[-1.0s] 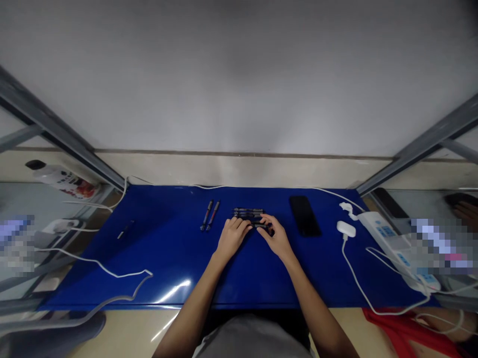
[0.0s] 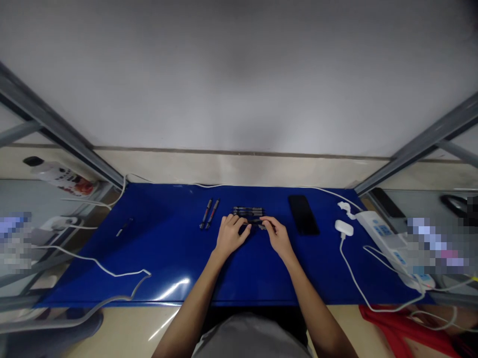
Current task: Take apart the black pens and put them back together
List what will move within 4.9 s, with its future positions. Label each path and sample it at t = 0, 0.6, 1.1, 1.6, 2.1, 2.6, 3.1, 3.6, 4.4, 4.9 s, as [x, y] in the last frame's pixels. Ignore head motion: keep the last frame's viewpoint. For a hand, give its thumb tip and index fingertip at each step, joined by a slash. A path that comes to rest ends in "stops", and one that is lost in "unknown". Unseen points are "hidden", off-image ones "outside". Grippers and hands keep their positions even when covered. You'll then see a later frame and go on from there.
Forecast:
left hand: [250, 225]/[248, 225] [238, 218]/[237, 221] [246, 220]/[240, 224] [250, 225]/[244, 227] [246, 221]/[243, 225] stops
right hand: [265, 222]/[260, 219] [278, 217]/[277, 216] [276, 219]/[268, 220] [266, 222]/[268, 235] [268, 221]/[266, 232] [269, 221]/[267, 232] [265, 223]/[265, 225] [267, 221]/[264, 227] stops

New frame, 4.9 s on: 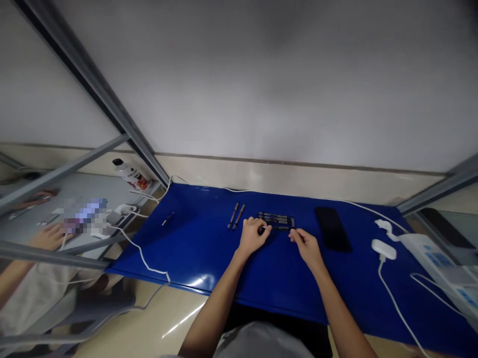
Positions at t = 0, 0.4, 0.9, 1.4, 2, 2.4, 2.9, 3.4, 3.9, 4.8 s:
left hand: [270, 226]/[266, 231] [270, 226]/[266, 230] [270, 226]/[267, 230] [275, 230]/[271, 229] [278, 235]/[272, 233] [272, 226]/[268, 226] [270, 225]/[266, 225] [270, 224]/[266, 225] [271, 226]/[268, 226] [277, 233]/[278, 227]
right hand: [292, 230]/[289, 237] [290, 231]/[289, 239] [290, 231]/[287, 238] [291, 231]/[289, 241] [285, 234]/[284, 242] [296, 225]/[292, 222] [302, 225]/[303, 226] [300, 226]/[297, 224] [296, 227]/[293, 225] [285, 232]/[284, 238]

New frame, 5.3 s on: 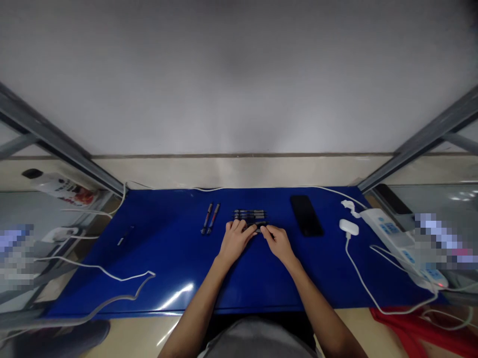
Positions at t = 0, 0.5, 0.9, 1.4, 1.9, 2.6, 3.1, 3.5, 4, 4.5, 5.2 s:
black pen with grey grip: hidden [254, 231] [255, 231] [249, 229] [272, 231] [278, 229] stops
left hand: [255, 233]/[256, 226] [253, 232]/[253, 226] [253, 233]/[255, 227] [251, 229]/[249, 223] [262, 239]/[264, 242] [231, 226]/[234, 239] stops
right hand: [262, 228]/[268, 241] [259, 232]/[259, 235] [262, 232]/[266, 243] [263, 234]/[260, 230] [288, 217]/[276, 227] [298, 216]/[295, 228] stops

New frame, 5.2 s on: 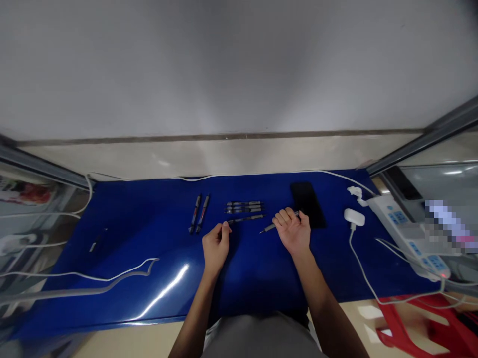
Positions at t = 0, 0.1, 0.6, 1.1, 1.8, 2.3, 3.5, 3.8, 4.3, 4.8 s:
black pen with grey grip: [279, 223] [280, 222] [279, 221] [279, 218] [278, 221] [278, 222] [275, 226] [270, 231] [265, 234] [253, 235]
left hand: [227, 224]/[230, 236] [227, 224]/[230, 236] [227, 224]/[230, 236] [228, 224]/[231, 235] [227, 225]/[231, 236] [228, 226]/[231, 235] [235, 230]/[237, 238] [265, 245]/[262, 234] [262, 242]/[261, 237] [251, 238]/[249, 232]
right hand: [299, 210]/[296, 221] [297, 211]/[297, 221] [295, 208]/[296, 219] [296, 205]/[295, 217] [291, 205]/[293, 217] [291, 205]/[293, 218] [294, 209]/[292, 223] [284, 212]/[284, 227] [282, 213]/[281, 229] [284, 216]/[266, 223]

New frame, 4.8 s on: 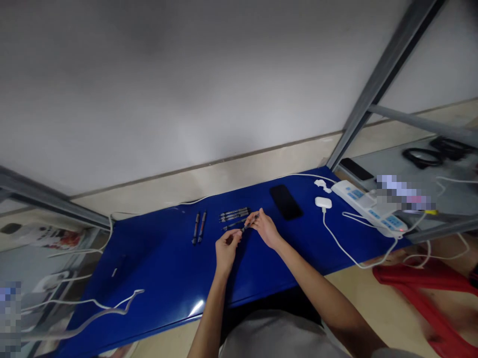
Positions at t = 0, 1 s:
left hand: [241, 232]/[240, 231] [207, 220]/[205, 219]
right hand: [261, 208]/[251, 218] [239, 236]/[244, 247]

